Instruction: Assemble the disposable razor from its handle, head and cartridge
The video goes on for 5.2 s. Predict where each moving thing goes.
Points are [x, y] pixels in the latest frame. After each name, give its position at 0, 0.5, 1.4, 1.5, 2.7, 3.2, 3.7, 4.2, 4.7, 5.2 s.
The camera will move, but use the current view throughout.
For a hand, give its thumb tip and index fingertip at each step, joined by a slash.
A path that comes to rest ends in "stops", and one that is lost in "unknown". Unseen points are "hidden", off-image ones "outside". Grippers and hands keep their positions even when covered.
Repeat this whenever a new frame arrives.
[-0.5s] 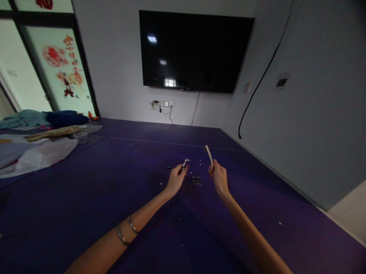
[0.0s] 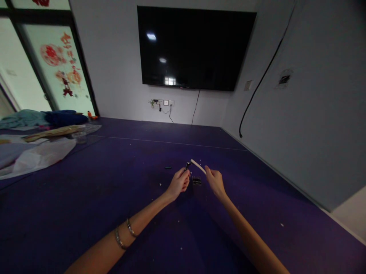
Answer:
black and silver razor handle: [186, 169] [189, 171] [192, 174] [193, 174] [186, 173] [188, 176] [188, 177] [190, 175] [188, 175] [188, 172]
white toothbrush: [201, 168] [202, 171] [203, 173] [204, 169] [192, 194] [192, 195] [192, 197] [196, 187] [195, 194] [197, 193]
left hand: [190, 171]/[188, 177] [192, 171]/[191, 179] [194, 172]/[193, 181] [194, 172]/[193, 181] [191, 173]/[190, 178] [194, 176]/[192, 180] [195, 177]/[193, 182] [195, 176]/[193, 182] [194, 175]/[192, 181] [193, 174]/[191, 181]
right hand: [206, 168]/[209, 180] [206, 169]/[209, 181] [206, 169]/[207, 181] [207, 168]/[207, 180] [193, 203]/[187, 205] [193, 204]/[188, 208] [193, 205]/[189, 209] [194, 202]/[193, 209] [196, 203]/[191, 207] [198, 204]/[192, 206]

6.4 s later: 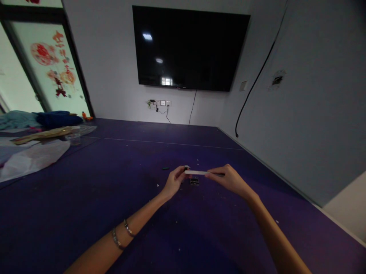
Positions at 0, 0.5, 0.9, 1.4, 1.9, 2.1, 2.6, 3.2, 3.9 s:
black and silver razor handle: [185, 170] [185, 173] [186, 175] [187, 177] [186, 176] [187, 176] [185, 170] [177, 159] [181, 163]
white toothbrush: [201, 173] [202, 173] [201, 169] [202, 172] [202, 174] [205, 172] [211, 161] [199, 179] [187, 195]
left hand: [189, 171]/[189, 171] [189, 171]/[188, 171] [191, 174]/[188, 179] [190, 177]/[188, 180] [190, 177]/[189, 180] [190, 177]/[189, 180] [189, 170]/[188, 173] [183, 158]/[181, 162] [187, 163]/[185, 166]
right hand: [208, 173]/[205, 173] [208, 173]/[205, 176] [206, 172]/[203, 171] [205, 174]/[203, 175] [207, 176]/[205, 178] [208, 175]/[206, 176] [213, 167]/[212, 163] [198, 177]/[198, 183] [187, 189]/[190, 192]

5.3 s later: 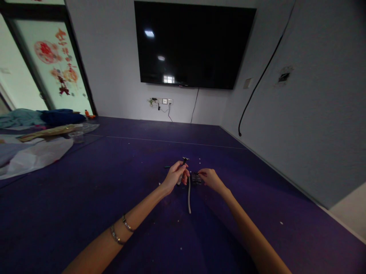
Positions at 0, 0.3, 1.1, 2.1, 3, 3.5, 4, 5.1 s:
black and silver razor handle: [183, 167] [183, 168] [190, 175] [191, 175] [191, 176] [191, 176] [184, 168] [183, 182]
razor blade cartridge: [196, 175] [197, 172] [194, 163] [193, 165] [193, 166] [193, 165] [187, 154] [183, 170]
left hand: [187, 165]/[187, 167] [187, 166]/[187, 168] [196, 178]/[191, 177] [196, 178]/[189, 177] [197, 179]/[190, 177] [197, 177]/[191, 176] [186, 162]/[188, 160] [164, 150]/[167, 153]
right hand: [201, 175]/[196, 175] [203, 174]/[197, 173] [199, 166]/[195, 159] [199, 167]/[192, 162] [202, 168]/[198, 170] [201, 167]/[198, 169] [193, 171]/[191, 174] [184, 186]/[187, 189]

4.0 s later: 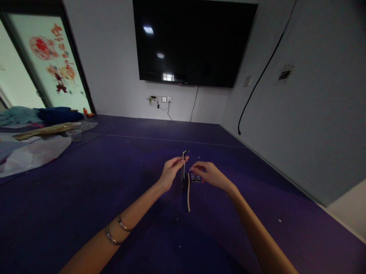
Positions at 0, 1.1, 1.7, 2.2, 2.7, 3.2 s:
black and silver razor handle: [184, 166] [183, 181] [183, 186] stops
razor blade cartridge: [186, 152] [183, 168] [184, 174] stops
small black razor head piece: [166, 166] [166, 166] [166, 166] [166, 166] [167, 165] [179, 163]
left hand: [185, 161]/[188, 158] [163, 148]/[166, 152] [163, 151]/[165, 154] [162, 164]/[164, 164] [165, 166]/[167, 167] [177, 165]/[179, 165]
right hand: [192, 169]/[191, 172] [183, 185]/[186, 187] [182, 185]/[185, 181] [206, 176]/[207, 184] [209, 177]/[210, 185] [207, 178]/[206, 182]

